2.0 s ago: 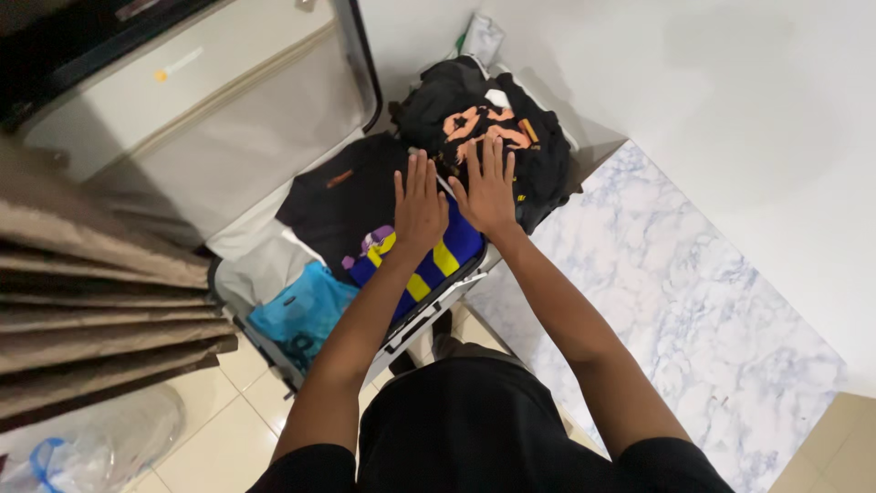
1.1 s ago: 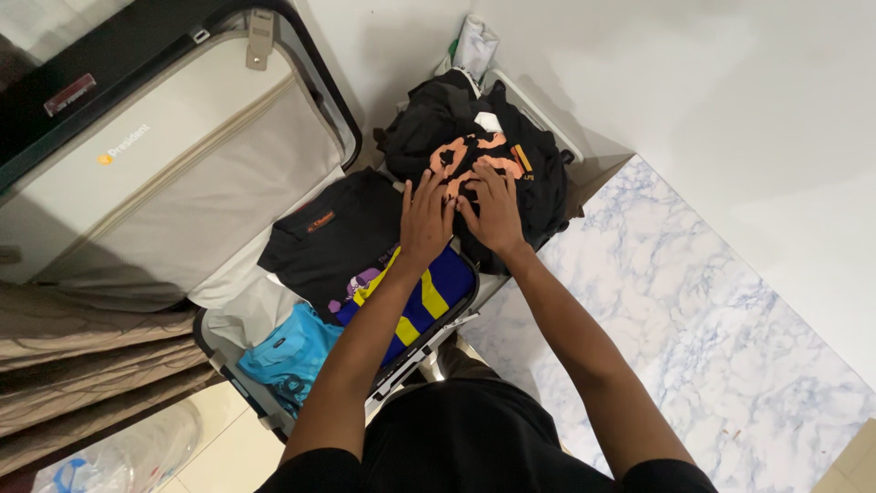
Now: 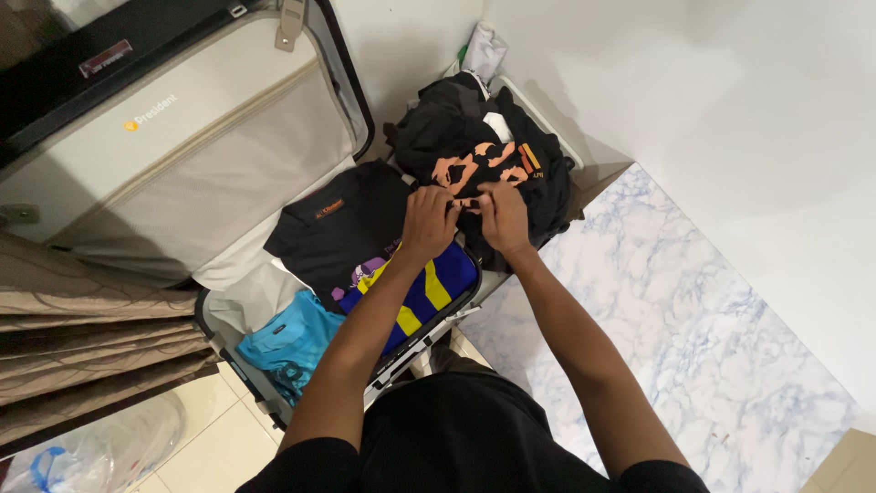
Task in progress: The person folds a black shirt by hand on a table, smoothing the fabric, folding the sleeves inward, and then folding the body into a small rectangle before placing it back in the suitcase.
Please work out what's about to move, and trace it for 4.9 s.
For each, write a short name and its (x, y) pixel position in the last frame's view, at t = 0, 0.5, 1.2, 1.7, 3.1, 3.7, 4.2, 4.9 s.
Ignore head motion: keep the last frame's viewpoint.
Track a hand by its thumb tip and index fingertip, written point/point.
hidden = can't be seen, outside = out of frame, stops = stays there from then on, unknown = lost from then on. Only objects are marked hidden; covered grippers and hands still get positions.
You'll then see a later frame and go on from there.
black printed T-shirt: (479, 173) (479, 176) (466, 191) (506, 189) (691, 378) (827, 370) (759, 341) (758, 360)
left hand: (458, 208)/(453, 197) (438, 183)/(439, 177) (459, 194)/(462, 177) (513, 191)/(506, 173) (709, 362)/(705, 345) (805, 309)/(765, 268) (715, 327)/(705, 302) (749, 382)/(751, 372)
right hand: (482, 194)/(480, 187) (498, 192)/(497, 180) (478, 219)/(490, 178) (551, 206)/(557, 171) (715, 391)/(721, 388) outside (809, 387)/(805, 383) (723, 406)/(741, 390)

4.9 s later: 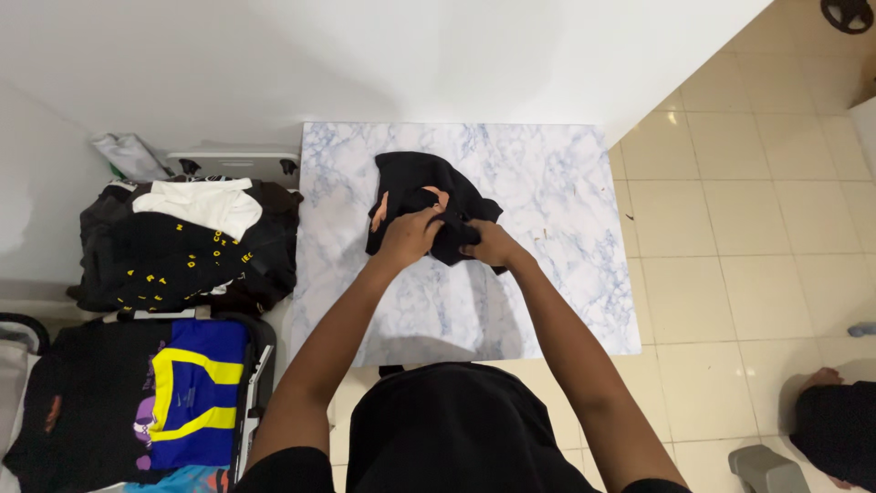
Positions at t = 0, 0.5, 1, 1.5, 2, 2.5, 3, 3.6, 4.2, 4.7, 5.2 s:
black printed T-shirt: (435, 203) (445, 188) (440, 195) (438, 197) (470, 171) (461, 214) (436, 216) (436, 229) (421, 237) (415, 237) (413, 241)
left hand: (442, 221)/(441, 213) (408, 173)/(401, 163) (473, 205)/(445, 154) (457, 204)/(440, 178) (471, 233)/(437, 182) (460, 221)/(460, 216) (425, 229)/(429, 237) (429, 252)/(422, 250) (357, 238)/(363, 246) (367, 254)/(361, 257) (378, 275)/(354, 246)
right hand: (465, 245)/(467, 223) (521, 153)/(520, 142) (461, 179)/(468, 175) (473, 204)/(471, 182) (504, 152)/(516, 143) (450, 197)/(442, 176) (447, 252)/(454, 209) (443, 278)/(453, 264) (476, 233)/(478, 233) (438, 282)/(447, 285) (416, 310)/(435, 248)

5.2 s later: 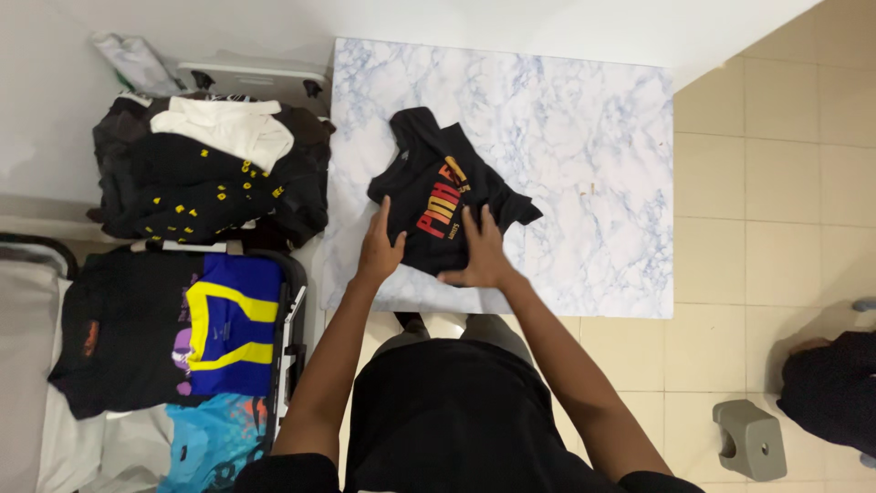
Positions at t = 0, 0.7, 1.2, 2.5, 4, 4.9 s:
black printed T-shirt: (445, 197) (463, 196) (474, 223) (479, 204) (488, 180) (506, 186)
left hand: (404, 230)/(380, 196) (433, 208)/(383, 151) (427, 169)/(400, 147) (470, 222)/(456, 196) (450, 260)/(437, 199) (486, 249)/(490, 228)
right hand: (441, 272)/(468, 207) (517, 198)/(505, 196) (536, 187)/(548, 178) (499, 183)/(535, 146) (486, 226)/(499, 222) (492, 225)/(498, 199)

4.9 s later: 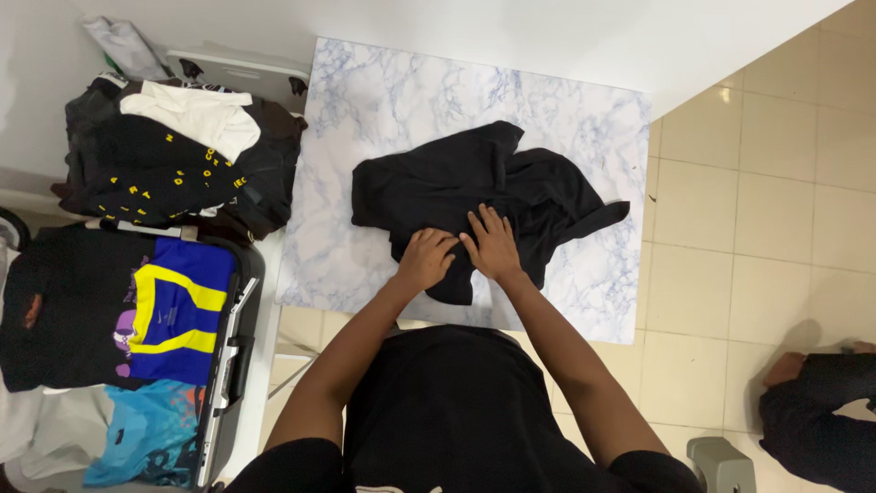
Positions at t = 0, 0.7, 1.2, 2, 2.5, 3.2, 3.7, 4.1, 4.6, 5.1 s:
black printed T-shirt: (476, 199) (494, 188) (498, 192) (496, 144) (486, 142) (476, 179) (480, 175) (476, 180) (468, 183) (466, 188)
left hand: (453, 260)/(458, 240) (428, 272)/(410, 211) (439, 255)/(440, 195) (445, 209)/(431, 134) (425, 218)/(399, 143) (433, 247)/(423, 203) (440, 260)/(417, 201) (462, 261)/(449, 217) (448, 243)/(428, 227) (465, 262)/(464, 231)
right hand: (461, 236)/(469, 211) (464, 239)/(497, 186) (455, 226)/(472, 198) (450, 193)/(461, 129) (434, 199)/(463, 143) (438, 240)/(453, 200) (485, 229)/(506, 203) (485, 244)/(500, 225) (483, 252)/(497, 242) (495, 255)/(503, 242)

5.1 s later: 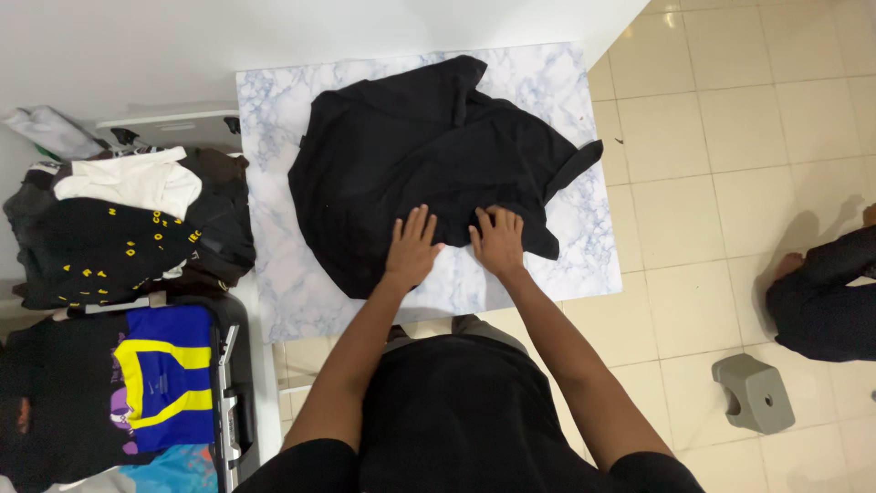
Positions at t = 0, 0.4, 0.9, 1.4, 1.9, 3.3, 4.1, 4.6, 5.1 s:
black printed T-shirt: (424, 171) (410, 166) (407, 167) (408, 169) (420, 174) (451, 164) (472, 145) (459, 160) (435, 187)
left hand: (444, 244)/(434, 214) (393, 220)/(373, 211) (440, 228)/(434, 216) (475, 232)/(473, 194) (520, 222)/(501, 180) (475, 152)/(455, 127) (444, 197)/(411, 172) (417, 221)/(384, 192) (376, 258)/(341, 228)
right hand: (470, 229)/(474, 214) (466, 227)/(477, 205) (453, 241)/(465, 220) (487, 219)/(495, 200) (523, 173)/(552, 162) (490, 171)/(501, 138) (470, 206)/(482, 163) (456, 237)/(490, 190) (413, 275)/(453, 228)

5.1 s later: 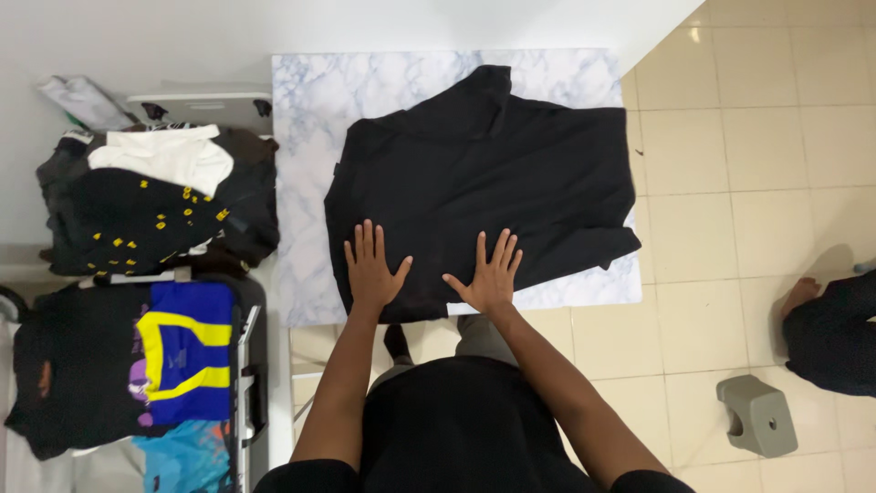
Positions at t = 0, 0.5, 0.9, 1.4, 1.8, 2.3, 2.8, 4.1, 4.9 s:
black printed T-shirt: (472, 192) (449, 212) (455, 215) (457, 216) (453, 206) (461, 208) (472, 197) (474, 221) (482, 221)
left hand: (409, 258)/(377, 226) (396, 267)/(368, 240) (513, 260)/(508, 230) (552, 246)/(568, 224) (564, 205)/(560, 181) (557, 221)/(559, 200) (557, 253)/(534, 197) (533, 278)/(525, 234) (532, 258)/(524, 226)
right hand: (444, 277)/(486, 234) (451, 278)/(472, 246) (533, 266)/(551, 247) (559, 260)/(576, 239) (570, 247)/(576, 242) (574, 235)/(579, 222) (560, 204)/(597, 184) (545, 264)/(571, 237) (558, 256)/(581, 236)

